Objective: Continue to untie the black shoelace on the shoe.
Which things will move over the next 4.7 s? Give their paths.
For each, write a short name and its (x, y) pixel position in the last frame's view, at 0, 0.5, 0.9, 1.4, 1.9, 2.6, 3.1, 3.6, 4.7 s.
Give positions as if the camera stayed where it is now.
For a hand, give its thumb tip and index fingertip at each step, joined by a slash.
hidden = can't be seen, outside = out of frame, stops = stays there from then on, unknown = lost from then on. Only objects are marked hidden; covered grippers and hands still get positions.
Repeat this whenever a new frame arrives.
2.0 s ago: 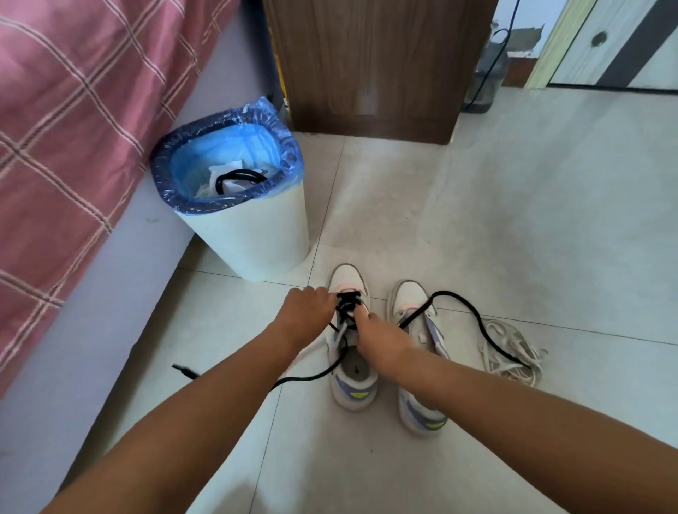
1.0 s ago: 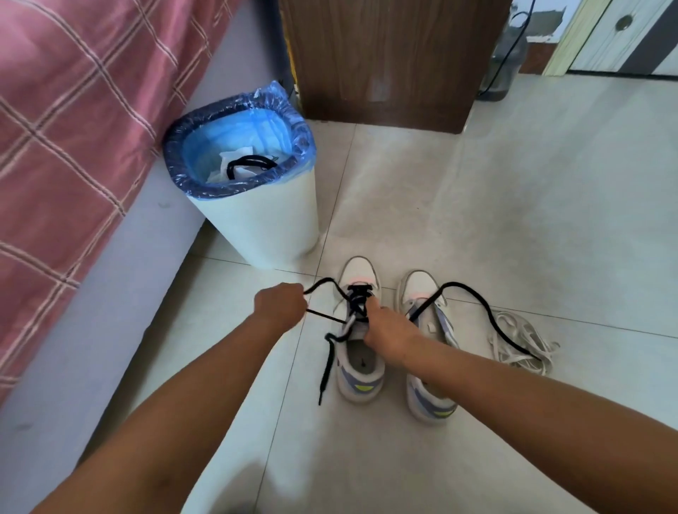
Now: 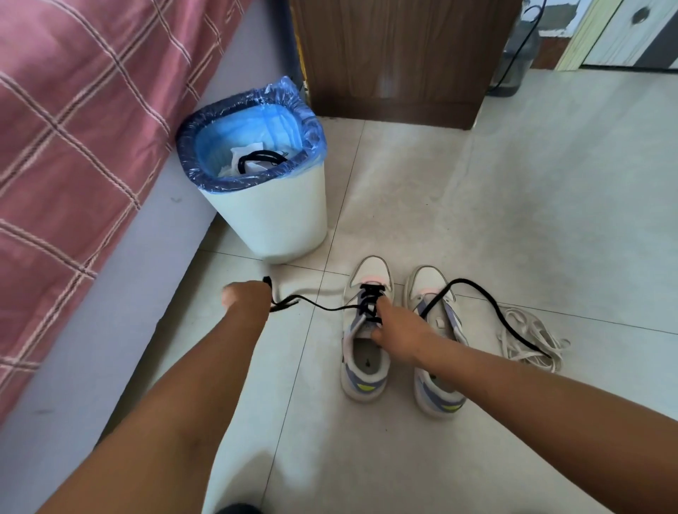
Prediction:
white sneaker with black lace: (367, 329) (364, 327) (346, 326) (345, 323) (346, 328) (344, 334) (344, 333) (344, 331) (348, 321)
black shoelace: (360, 303) (362, 303) (345, 298) (341, 300) (344, 301) (344, 308) (346, 308) (347, 307) (348, 295)
left hand: (266, 307)/(266, 299) (347, 334)/(335, 329) (322, 339)/(317, 334) (329, 340)/(322, 335) (320, 345)/(318, 334) (319, 346)/(316, 343) (329, 344)/(319, 343) (329, 345)/(325, 344) (337, 328)/(329, 319)
right hand: (373, 327)/(377, 314) (368, 315)/(377, 317) (370, 308)/(363, 296) (326, 354)/(349, 372) (351, 307)/(361, 322) (351, 313)/(363, 337) (358, 298)/(375, 330) (444, 233)/(439, 240) (356, 317)/(365, 306)

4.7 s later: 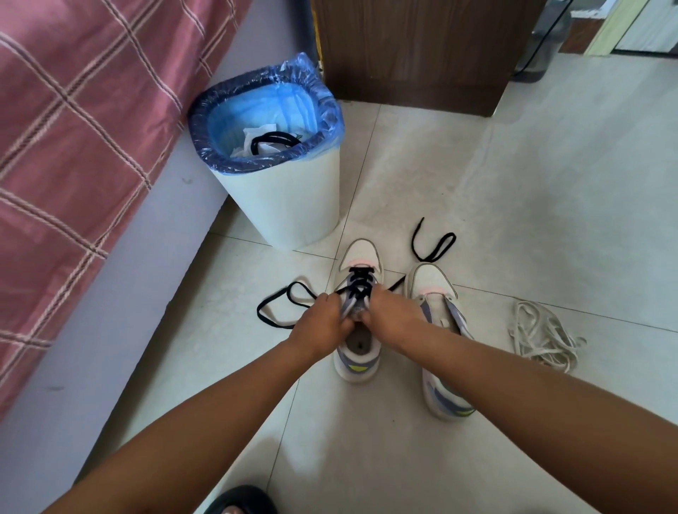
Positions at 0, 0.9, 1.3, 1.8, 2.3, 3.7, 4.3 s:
white sneaker with black lace: (358, 311) (373, 314) (374, 314) (373, 315) (371, 316) (366, 317) (365, 317)
black shoelace: (359, 284) (372, 286) (374, 284) (373, 285) (373, 286) (369, 286) (366, 287)
left hand: (347, 317)/(339, 308) (366, 294)/(358, 302) (367, 292)/(359, 303) (366, 296)/(355, 305) (362, 298)/(354, 307) (341, 291)/(338, 297) (331, 285)/(325, 290)
right hand: (367, 307)/(376, 295) (379, 298)/(388, 294) (377, 294)/(393, 307) (380, 294)/(390, 306) (382, 298)/(392, 308) stops

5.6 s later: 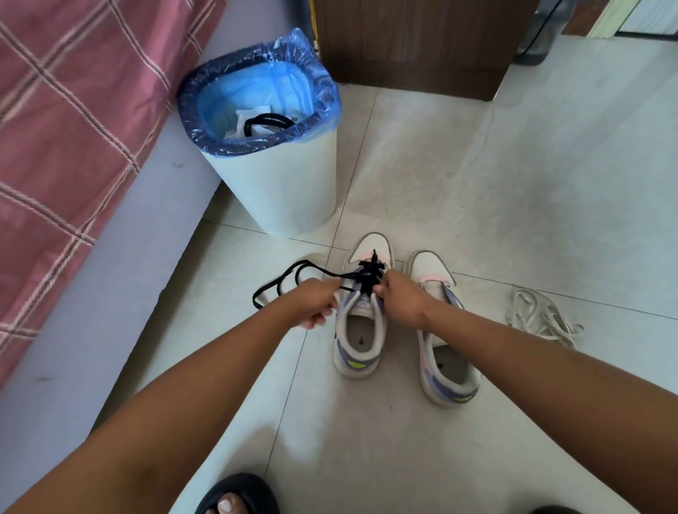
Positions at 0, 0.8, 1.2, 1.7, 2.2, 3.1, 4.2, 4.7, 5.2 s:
black shoelace: (350, 277) (342, 278) (335, 279) (352, 279) (340, 276) (331, 277) (344, 278) (347, 279) (353, 278)
left hand: (337, 283)/(334, 305) (275, 287)/(278, 272) (263, 284)/(266, 274) (345, 283)/(339, 290) (359, 299)/(340, 296) (336, 304)/(334, 296) (331, 308)/(332, 296) (332, 313)/(334, 297) (333, 313)/(334, 299)
right hand: (377, 287)/(385, 295) (376, 294)/(382, 302) (377, 295)/(381, 302) (373, 290)/(380, 301) (374, 295)/(376, 305) (388, 286)/(382, 287) (394, 286)/(393, 280) (393, 266)/(399, 277) (398, 247)/(405, 270)

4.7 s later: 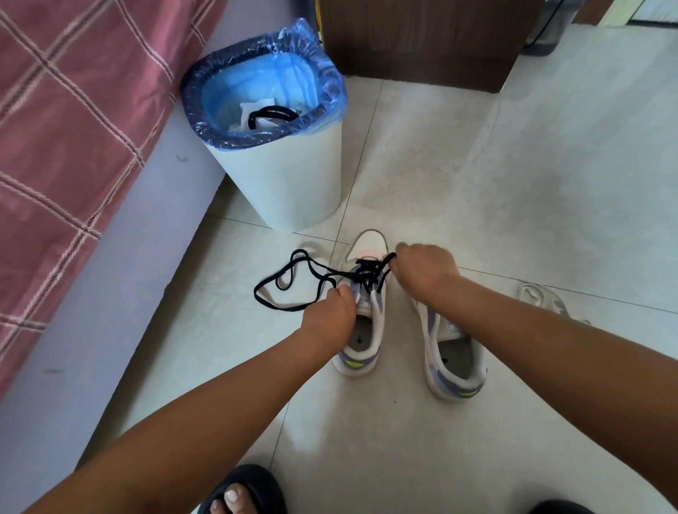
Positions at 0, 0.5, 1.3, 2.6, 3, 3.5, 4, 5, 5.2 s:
white sneaker with black lace: (361, 303) (361, 303) (360, 302) (364, 303) (355, 292) (361, 310) (356, 304) (358, 317) (357, 316)
left hand: (337, 307)/(338, 292) (338, 308)/(339, 294) (335, 307)/(336, 292) (356, 300)/(342, 295) (324, 292)/(321, 267) (331, 313)/(344, 282) (316, 334)/(340, 297) (350, 287)/(348, 295) (343, 285)/(342, 295)
right hand: (398, 261)/(404, 272) (403, 241)/(410, 265) (380, 286)/(386, 294) (383, 291)/(381, 271) (377, 282)/(382, 265) (386, 300)/(367, 284) (401, 327)/(385, 307) (371, 304)/(366, 288) (355, 300)/(352, 283)

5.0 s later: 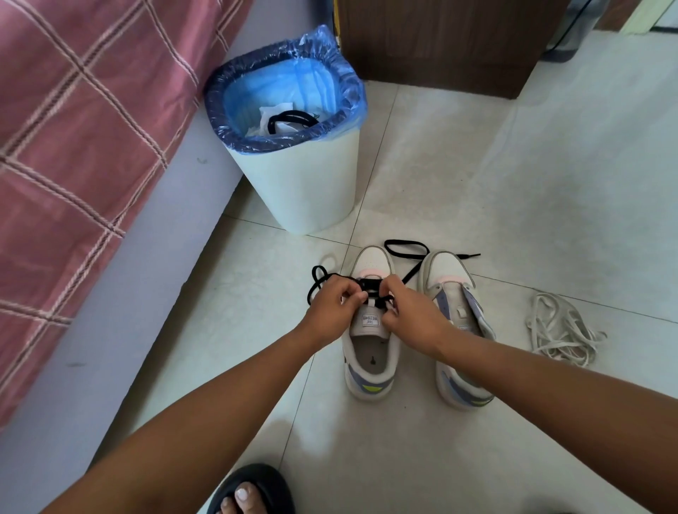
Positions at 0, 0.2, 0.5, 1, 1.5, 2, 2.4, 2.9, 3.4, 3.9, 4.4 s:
white sneaker with black lace: (371, 321) (369, 320) (373, 317) (387, 316) (381, 317) (360, 303) (363, 317) (414, 298) (406, 301) (415, 304) (400, 309)
black shoelace: (371, 288) (366, 287) (361, 281) (363, 279) (360, 287) (346, 288) (348, 293) (359, 273) (349, 280) (339, 291) (350, 286)
left hand: (364, 291)/(361, 299) (356, 289)/(356, 299) (357, 290)/(359, 296) (378, 297)/(382, 292) (372, 306)/(377, 305) (355, 309)/(361, 306) (333, 287)/(342, 305) (249, 229)/(252, 257) (221, 247)/(222, 271) (212, 280)/(211, 289) (394, 313)/(376, 297)
right hand: (384, 309)/(379, 292) (368, 304)/(365, 287) (362, 294)/(362, 284) (389, 281)/(382, 287) (375, 278)/(383, 282) (357, 283)/(371, 280) (359, 304)/(376, 292) (428, 283)/(435, 273) (422, 287)/(427, 277) (436, 296)/(415, 275) (401, 293)/(399, 285)

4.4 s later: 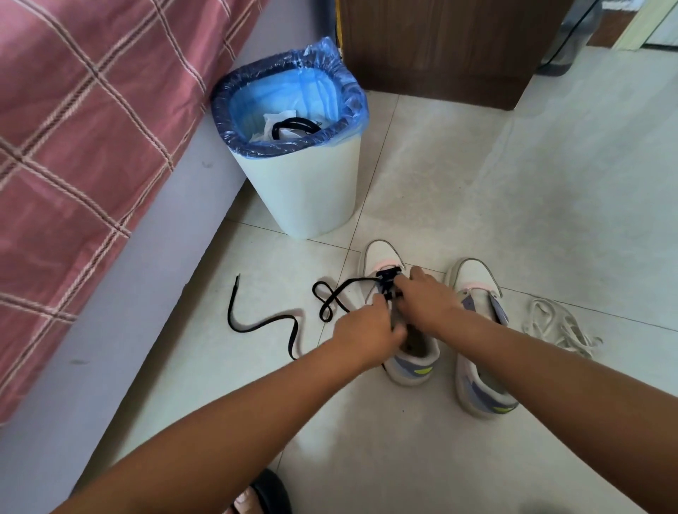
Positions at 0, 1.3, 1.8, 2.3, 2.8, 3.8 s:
white sneaker with black lace: (398, 313) (349, 318) (352, 318) (365, 318) (373, 318) (380, 320)
black shoelace: (350, 288) (383, 283) (352, 284) (360, 284) (361, 284) (382, 278)
left hand: (393, 315)/(375, 300) (331, 309)/(321, 314) (339, 281)/(325, 293) (350, 284)/(340, 283) (352, 286)/(349, 298) (356, 298)/(347, 307)
right hand: (400, 297)/(397, 289) (546, 189)/(552, 191) (363, 297)/(374, 283) (377, 309)/(385, 298) (384, 307)/(378, 284) (427, 206)/(423, 219)

